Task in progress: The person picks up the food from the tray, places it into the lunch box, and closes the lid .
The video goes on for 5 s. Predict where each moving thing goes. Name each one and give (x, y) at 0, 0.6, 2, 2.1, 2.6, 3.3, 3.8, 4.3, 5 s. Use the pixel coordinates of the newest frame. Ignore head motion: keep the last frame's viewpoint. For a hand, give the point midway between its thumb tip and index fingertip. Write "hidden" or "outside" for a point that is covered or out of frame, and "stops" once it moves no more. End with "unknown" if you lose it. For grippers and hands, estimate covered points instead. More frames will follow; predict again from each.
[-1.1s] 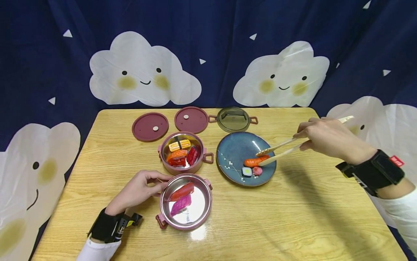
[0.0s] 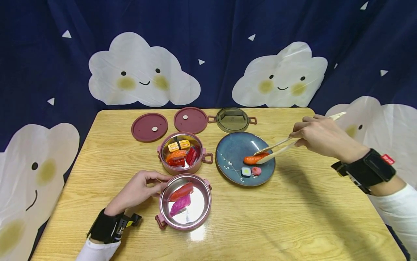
cream serving tongs: (297, 138) (292, 136) (232, 158) (229, 159) (219, 167) (214, 174) (216, 173) (227, 163) (268, 144)
long orange salmon sushi: (256, 159) (244, 161) (198, 196) (195, 198) (193, 205) (192, 209) stops
right hand: (295, 142) (285, 140) (234, 156) (228, 159) (217, 170) (216, 174) (217, 174) (226, 168) (264, 149)

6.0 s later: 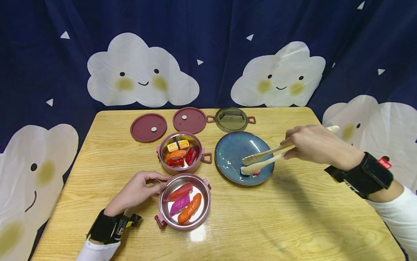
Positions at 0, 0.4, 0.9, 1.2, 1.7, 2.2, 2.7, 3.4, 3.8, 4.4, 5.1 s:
cream serving tongs: (288, 148) (288, 149) (284, 149) (282, 149) (280, 144) (266, 142) (247, 150) (230, 163) (225, 167) stops
green-centered maki roll: (245, 172) (245, 172) (245, 172) (244, 169) (239, 165) (223, 166) (203, 176) (197, 188) stops
right hand: (285, 156) (285, 158) (282, 159) (279, 156) (276, 150) (263, 147) (243, 155) (227, 165) (224, 166) stops

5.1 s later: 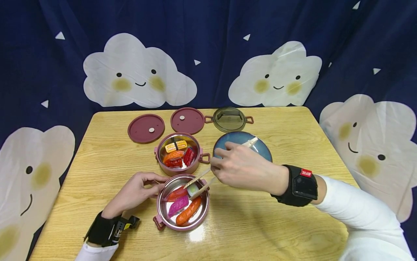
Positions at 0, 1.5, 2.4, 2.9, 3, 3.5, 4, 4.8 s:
cream serving tongs: (222, 166) (237, 157) (290, 150) (297, 154) (298, 154) (298, 155) (295, 152) (273, 151)
pink-topped round sushi: (253, 171) (253, 171) (253, 171) (253, 171) (253, 171) (252, 169) (248, 167) (223, 170)
right hand: (221, 167) (235, 163) (284, 156) (293, 160) (294, 161) (295, 162) (289, 158) (268, 156)

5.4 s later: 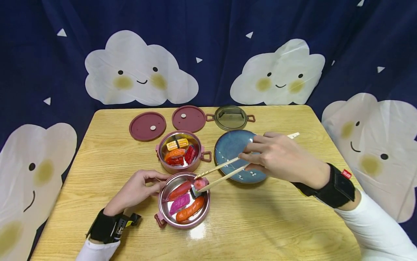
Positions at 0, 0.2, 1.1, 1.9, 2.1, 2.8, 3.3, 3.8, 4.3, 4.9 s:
cream serving tongs: (246, 160) (240, 164) (227, 170) (243, 158) (254, 151) (270, 145) (270, 148) (268, 152) (268, 153) (264, 151)
pink-topped round sushi: (199, 184) (196, 190) (190, 197) stops
right hand: (244, 164) (238, 168) (227, 174) (245, 161) (254, 154) (271, 145) (271, 149) (270, 152) (268, 150) (234, 128)

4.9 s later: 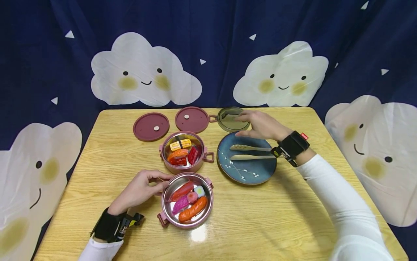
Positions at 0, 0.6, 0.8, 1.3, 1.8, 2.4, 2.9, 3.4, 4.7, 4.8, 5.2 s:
round maroon lunch box lid: (192, 120) (192, 120) (192, 120) (192, 120) (192, 119) (194, 112) (201, 114) (210, 131) (192, 191) (191, 193) (187, 198)
right hand: (237, 129) (212, 125) (206, 127) (199, 134) (198, 134) (199, 128) (210, 133) (221, 153) (212, 210) (212, 212) (207, 218)

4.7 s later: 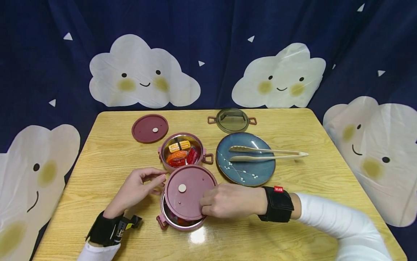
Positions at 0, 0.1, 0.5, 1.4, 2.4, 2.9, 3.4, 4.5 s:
round maroon lunch box lid: (191, 192) (190, 195) (186, 200) stops
left hand: (168, 177) (169, 177) (171, 184) (173, 184) (181, 203) (183, 204) (182, 204) (179, 197)
right hand: (211, 212) (211, 213) (206, 220) (196, 211) (195, 202) (195, 203) (195, 205) (195, 201)

